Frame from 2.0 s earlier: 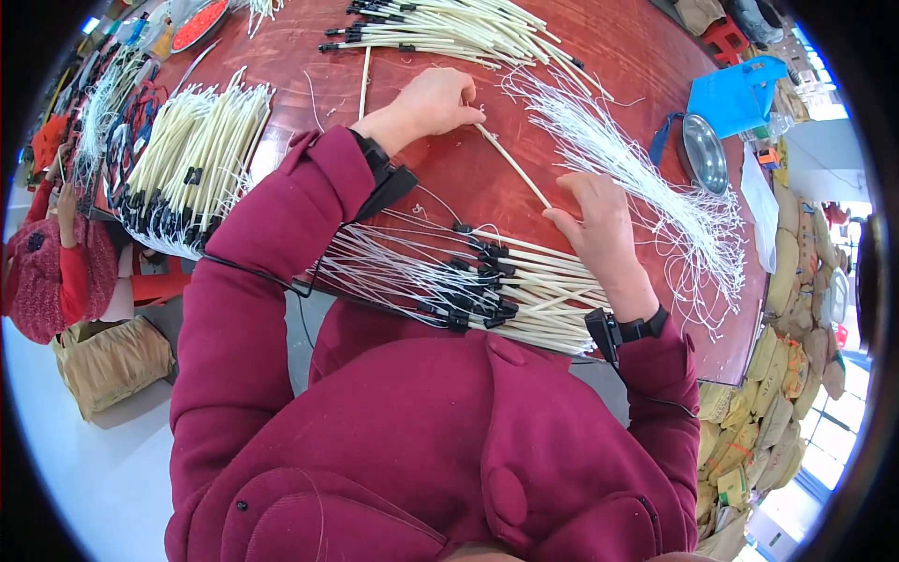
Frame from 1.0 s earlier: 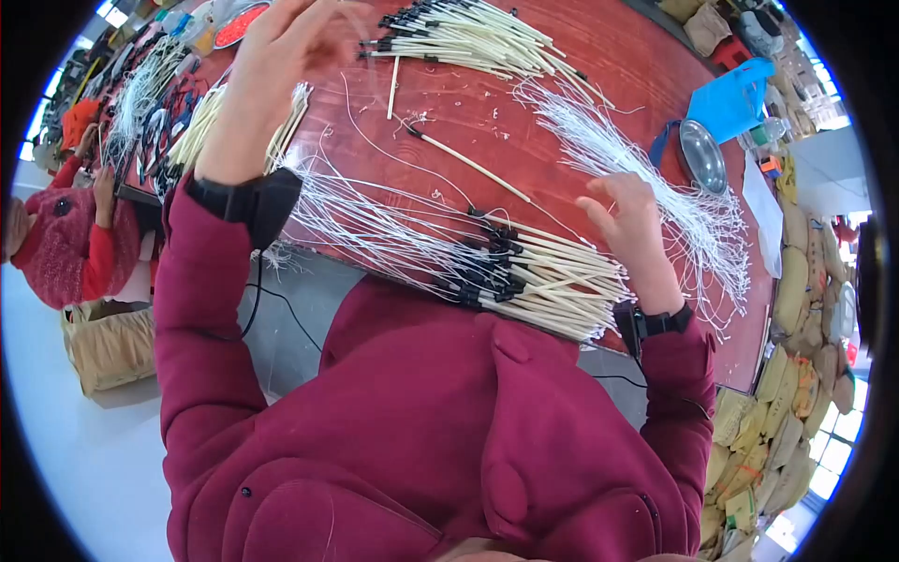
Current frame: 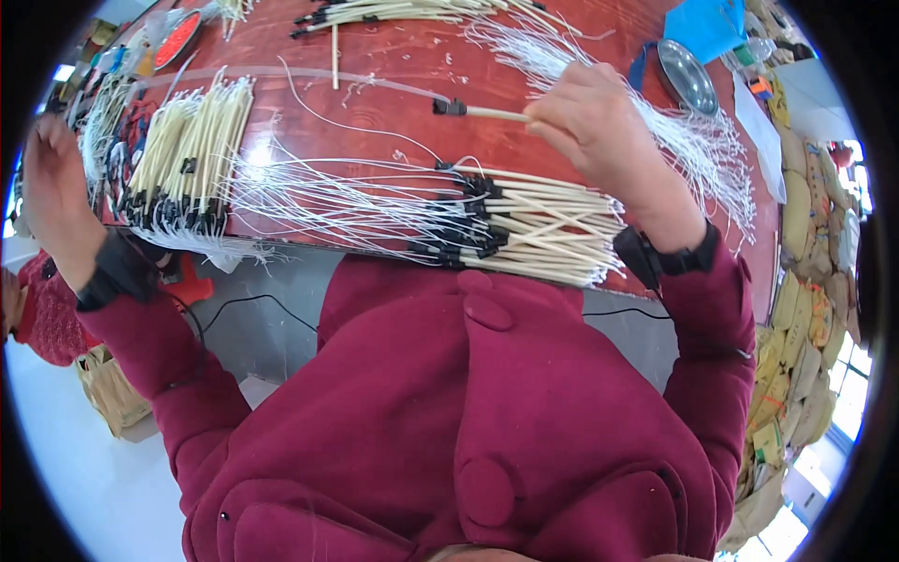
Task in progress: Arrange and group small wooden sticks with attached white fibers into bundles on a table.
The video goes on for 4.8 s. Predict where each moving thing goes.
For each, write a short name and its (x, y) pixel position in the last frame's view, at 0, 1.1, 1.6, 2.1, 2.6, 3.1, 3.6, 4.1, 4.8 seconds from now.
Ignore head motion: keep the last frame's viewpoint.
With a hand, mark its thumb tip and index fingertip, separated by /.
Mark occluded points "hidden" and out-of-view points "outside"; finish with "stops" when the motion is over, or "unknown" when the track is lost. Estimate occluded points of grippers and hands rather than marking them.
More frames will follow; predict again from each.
white string: hidden (605, 165) (605, 163) (607, 163) (573, 126) (534, 127) (522, 128) (508, 132) (505, 133)
left hand: (49, 139)/(59, 135) (589, 155)/(595, 145) (584, 164)/(586, 150) (586, 159)/(585, 151) (529, 94)/(521, 89) (444, 118)/(434, 118) (446, 114)/(441, 119) (422, 122)/(412, 124) (396, 18)/(403, 9)
right hand: (534, 132)/(536, 123) (606, 193)/(617, 164) (585, 212)/(612, 168) (589, 210)/(611, 170) (589, 197)/(612, 163) (603, 187)/(620, 150) (588, 186)/(597, 141) stops

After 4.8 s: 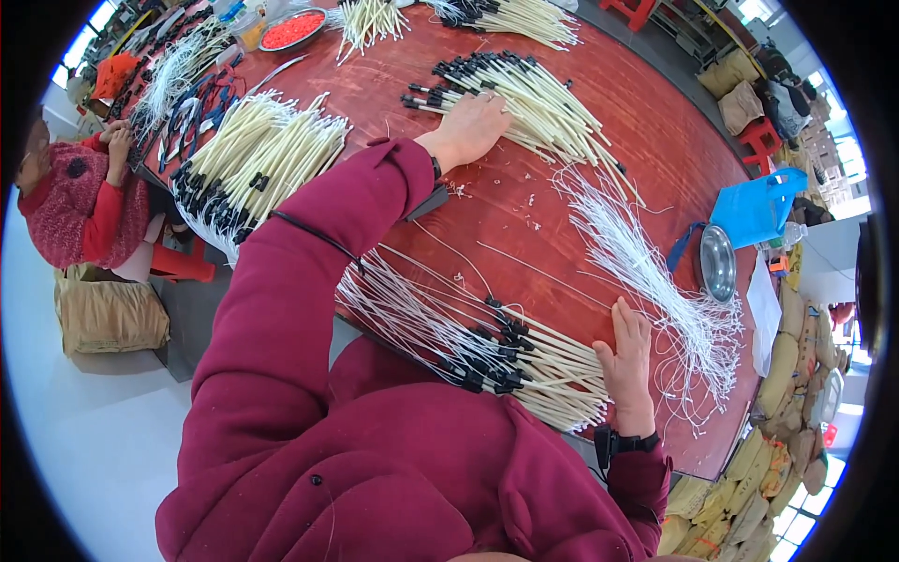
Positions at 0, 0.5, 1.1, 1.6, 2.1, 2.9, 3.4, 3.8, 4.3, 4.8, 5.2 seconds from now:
white string: (545, 274) (546, 273) (545, 269) (543, 270) (546, 264) (583, 294) (599, 303) (559, 262) (475, 187) (474, 174) (476, 171)
cream stick with black tip: hidden (465, 132) (406, 216) (404, 218) (404, 217) (506, 243) (540, 269) (538, 265) (539, 265) (540, 265) (531, 249)
left hand: (493, 126)/(502, 119) (497, 135)/(506, 131) (452, 230)/(455, 225) (448, 229)/(450, 224) (447, 227)/(450, 223) (538, 275)/(541, 272) (498, 227)/(509, 206) (489, 231)/(491, 225) (425, 95)/(441, 99) outside outside
right hand: (592, 342)/(617, 305) (589, 343)/(618, 306) (587, 338)/(617, 304) (586, 337)/(618, 303) (583, 336)/(618, 302) (579, 334)/(608, 294) (594, 319)/(611, 289) (582, 296)/(587, 292) unknown

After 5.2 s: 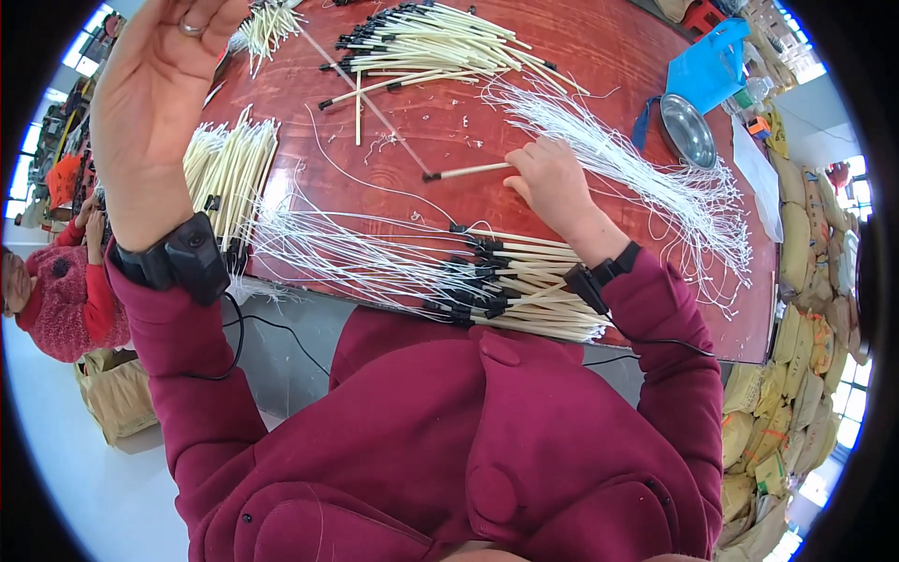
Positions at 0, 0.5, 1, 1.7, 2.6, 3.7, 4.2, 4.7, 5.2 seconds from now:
white string: (368, 101) (343, 97) hidden hidden hidden hidden hidden hidden hidden
cream stick with black tip: (485, 169) (516, 168) (545, 292) hidden hidden hidden hidden hidden hidden
white string: hidden hidden hidden (583, 193) (563, 209) (510, 178) (509, 199) stops
left hand: (140, 18)/outside (87, 139)/(99, 121) (209, 193)/(208, 185) (562, 202)/(568, 188) (547, 206)/(553, 195) (439, 152)/(434, 157) (427, 181)/(409, 184) (409, 75)/(409, 70) (408, 79)/(413, 71)
right hand: (507, 183)/(513, 164) (550, 184)/(557, 183) (565, 294)/(573, 279) (576, 236)/(580, 208) (578, 237)/(576, 214) (578, 237)/(579, 210) (586, 241)/(592, 210) stops

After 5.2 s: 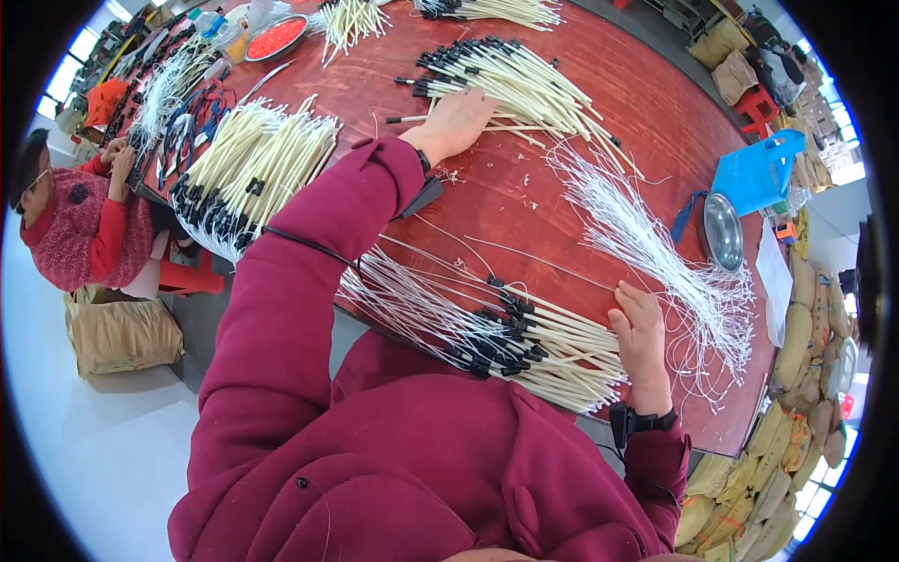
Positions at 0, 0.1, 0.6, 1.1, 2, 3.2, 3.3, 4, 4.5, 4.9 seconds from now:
white string: (541, 260) (541, 260) (540, 254) (539, 253) (539, 253) (584, 225) (585, 227) (574, 254) (565, 271) (560, 262)
cream stick with black tip: (452, 119) (449, 114) (402, 191) (386, 217) (386, 213) hidden hidden hidden hidden (450, 223)
left hand: (479, 115)/(485, 109) (478, 115)/(485, 108) (442, 199)/(446, 194) (422, 223)/(428, 216) (423, 221)/(427, 216) (514, 224)/(542, 218) (513, 225)/(543, 219) (512, 226)/(547, 216) (513, 231)/(530, 230) (506, 236)/(510, 229)

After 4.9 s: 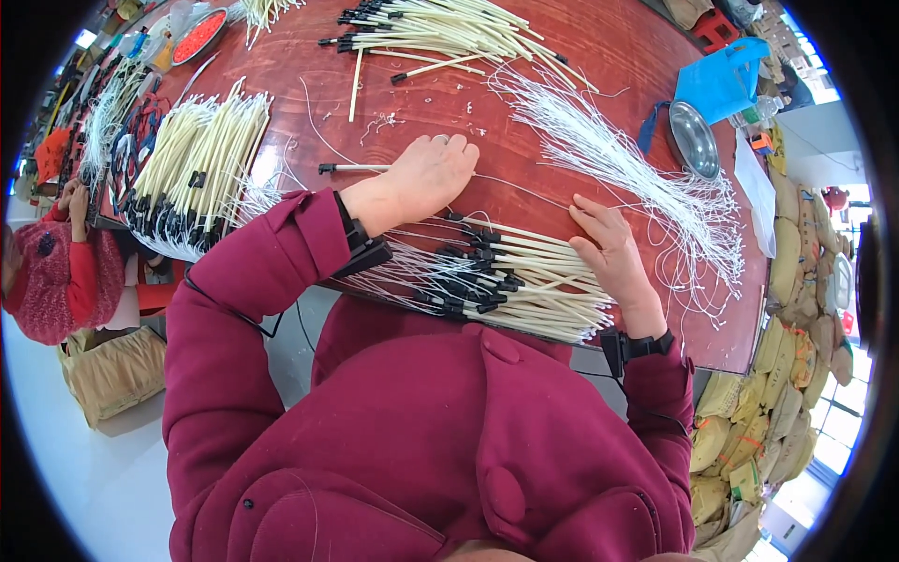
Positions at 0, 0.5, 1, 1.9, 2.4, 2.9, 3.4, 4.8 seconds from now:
white string: (523, 188) (555, 213) (572, 209) (578, 199) (567, 206) (574, 214) hidden hidden
cream stick with black tip: (396, 169) (474, 166) (487, 168) (490, 155) (477, 169) (479, 176) stops
left hand: (459, 170)/(461, 162) (536, 190)/(538, 181) (529, 182)/(532, 175) (535, 176)/(537, 169) (523, 188)/(525, 181) (528, 199)/(529, 190) stops
right hand: (573, 242)/(575, 209) (563, 242)/(569, 206) (567, 224)/(580, 196) (576, 211)/(587, 195) (566, 218)/(570, 212) (564, 218)/(567, 195) (563, 227)/(565, 214) (564, 224)/(567, 216)

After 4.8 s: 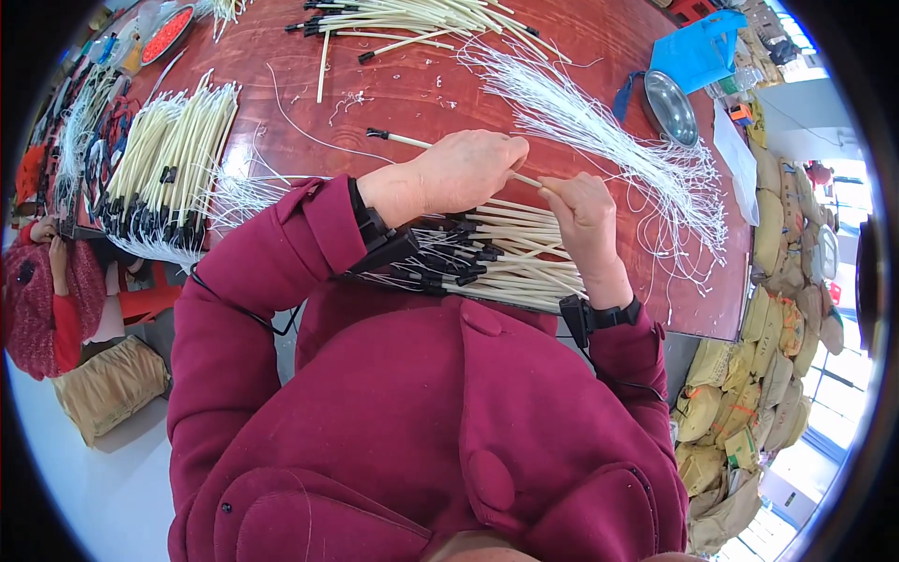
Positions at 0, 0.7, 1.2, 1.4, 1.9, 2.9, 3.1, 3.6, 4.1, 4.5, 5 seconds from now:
white string: hidden hidden (377, 135) (340, 119) (291, 224) hidden hidden hidden hidden hidden hidden
cream stick with black tip: (455, 152) (451, 159) (465, 156) (484, 160) (529, 258) hidden hidden hidden hidden hidden hidden
bundle of white strings: (601, 136) (601, 136) (601, 136) (601, 136) (601, 136) (603, 118) (602, 115) (609, 120) stops
white string: hidden hidden hidden hidden hidden (583, 171) (583, 171) (586, 174) (561, 163) (545, 162) (500, 150)
left hand: (509, 172)/(505, 165) (511, 183)/(516, 161) (366, 130)/(379, 125) (267, 112)/(280, 99) (142, 203)/(147, 199) (502, 167)/(532, 138) (521, 147)/(539, 125) (549, 160)/(547, 148) (506, 153)/(496, 148) (506, 154)/(492, 150) (432, 132)/(418, 138)
right hand: (541, 193)/(544, 184) (534, 192)/(536, 182) (551, 190)/(551, 180) (575, 197)/(574, 187) (598, 272)/(602, 262) (631, 169)/(627, 149) (643, 166)/(639, 145) (606, 203)/(604, 178) (614, 181)/(620, 145) (564, 214)/(570, 171) (569, 210)/(571, 171)

